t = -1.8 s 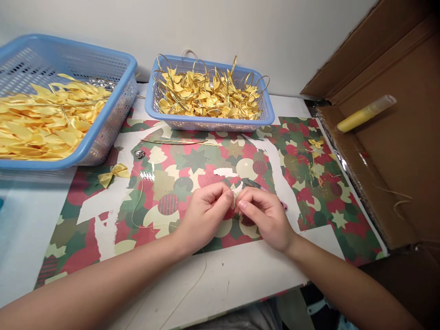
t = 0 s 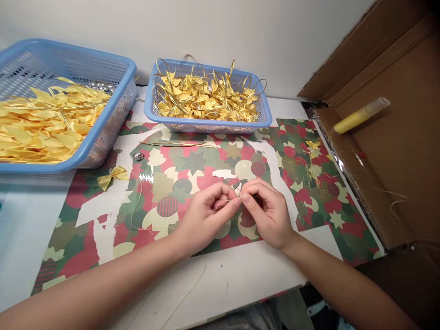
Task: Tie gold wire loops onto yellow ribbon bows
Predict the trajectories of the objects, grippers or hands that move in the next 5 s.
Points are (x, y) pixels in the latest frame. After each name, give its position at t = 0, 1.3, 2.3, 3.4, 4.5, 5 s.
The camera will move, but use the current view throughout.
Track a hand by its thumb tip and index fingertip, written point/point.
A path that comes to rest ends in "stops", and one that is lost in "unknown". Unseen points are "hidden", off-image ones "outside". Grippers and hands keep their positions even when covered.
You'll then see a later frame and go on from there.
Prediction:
sewing needle: hidden (241, 194) (236, 197) (234, 199) stops
left hand: (241, 198)/(234, 207) (232, 187)/(234, 201) (228, 191)/(222, 207) stops
right hand: (245, 194)/(245, 206) (246, 198)/(242, 197) (238, 205)/(235, 211) stops

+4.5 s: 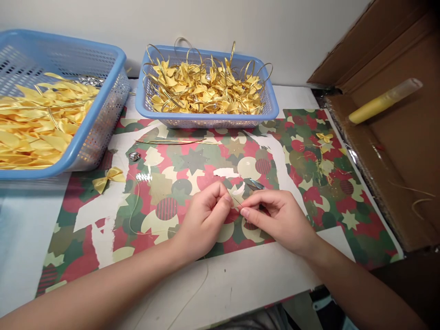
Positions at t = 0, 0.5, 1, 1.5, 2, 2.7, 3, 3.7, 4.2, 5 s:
left hand: (230, 194)/(222, 211) (229, 193)/(222, 210) (229, 193)/(221, 210) (230, 193)/(222, 210) (230, 194)/(222, 209) (229, 194)/(222, 209) (230, 194)/(221, 209) (230, 194)/(223, 209) (234, 191)/(229, 208) (232, 190)/(234, 204)

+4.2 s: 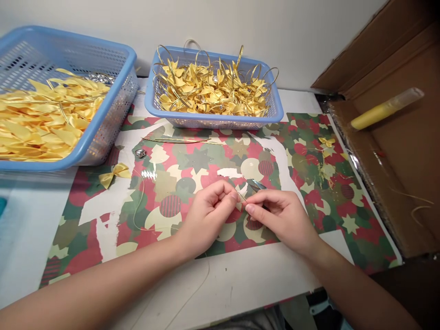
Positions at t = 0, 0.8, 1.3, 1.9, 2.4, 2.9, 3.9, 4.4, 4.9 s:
thin yellow thread: (209, 270) (209, 267) (209, 269) (208, 269) (208, 269) (208, 269) (208, 270) (208, 276) (206, 283)
sewing needle: (242, 199) (243, 197) (246, 200) (246, 202) (246, 203) (247, 203) (246, 204) (246, 207) (244, 206)
left hand: (238, 191)/(232, 207) (236, 190)/(237, 203) (247, 195)/(236, 207) (244, 197)/(234, 211) (244, 198)/(235, 211) (242, 197)/(234, 211) (244, 200)/(240, 211) (240, 204)/(238, 216) (247, 199)/(241, 207)
right hand: (244, 206)/(240, 208) (247, 204)/(242, 206) (248, 203)/(246, 207) (248, 204)/(249, 213) (247, 204)/(248, 212) (248, 204)/(249, 212) (250, 207)/(249, 214) (251, 213)/(252, 220) (246, 214)/(250, 219)

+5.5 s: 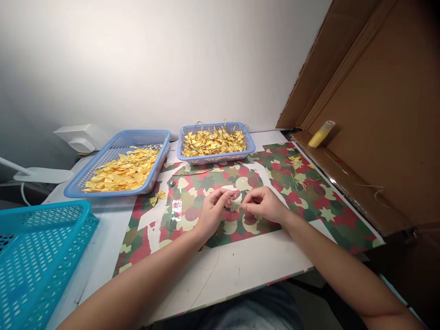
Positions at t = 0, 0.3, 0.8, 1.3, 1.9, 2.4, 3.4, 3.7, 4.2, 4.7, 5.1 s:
thin yellow thread: (219, 255) (218, 258) (218, 256) (214, 185) (199, 177) (228, 172) (254, 90) (270, 35) (258, 10) (263, 1) (257, 7)
sewing needle: (240, 204) (241, 208) (241, 206) (243, 203) (268, 173) (296, 156) outside outside outside outside outside
left hand: (231, 193)/(235, 201) (237, 204)/(237, 213) (240, 196)/(234, 206) (181, 150)/(181, 160) (87, 175)/(100, 185) (121, 205)/(125, 208) (149, 196)/(143, 190) (148, 188)/(148, 189) (261, 28)/(257, 62) outside/(272, 23) outside/(279, 10)
right hand: (243, 209)/(245, 212) (245, 211)/(246, 214) (245, 211)/(247, 214) (249, 206)/(249, 211) (271, 174)/(271, 180) (302, 158)/(298, 161) outside/(323, 3) outside outside outside outside/(280, 5)

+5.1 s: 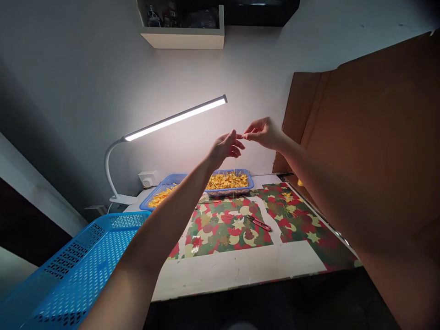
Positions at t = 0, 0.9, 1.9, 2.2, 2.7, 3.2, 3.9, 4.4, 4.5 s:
thin yellow thread: (238, 140) (235, 170) (227, 227) (219, 232) (225, 224) (222, 220) (236, 207) (234, 213) (233, 213)
left hand: (238, 129)/(244, 140) (194, 208)/(188, 219) (203, 251)/(198, 253) (189, 268)/(188, 259) (190, 266)/(189, 260) (198, 256)/(199, 251) (232, 209)/(227, 221) (231, 212)/(225, 224) (229, 209)/(224, 220)
right hand: (243, 137)/(244, 139) (275, 141)/(275, 142) (265, 181)/(267, 183) (258, 179)/(259, 176) (203, 258)/(202, 256) (203, 243)/(207, 248) (239, 204)/(239, 204) (239, 213)/(237, 214) (239, 214)/(238, 216)

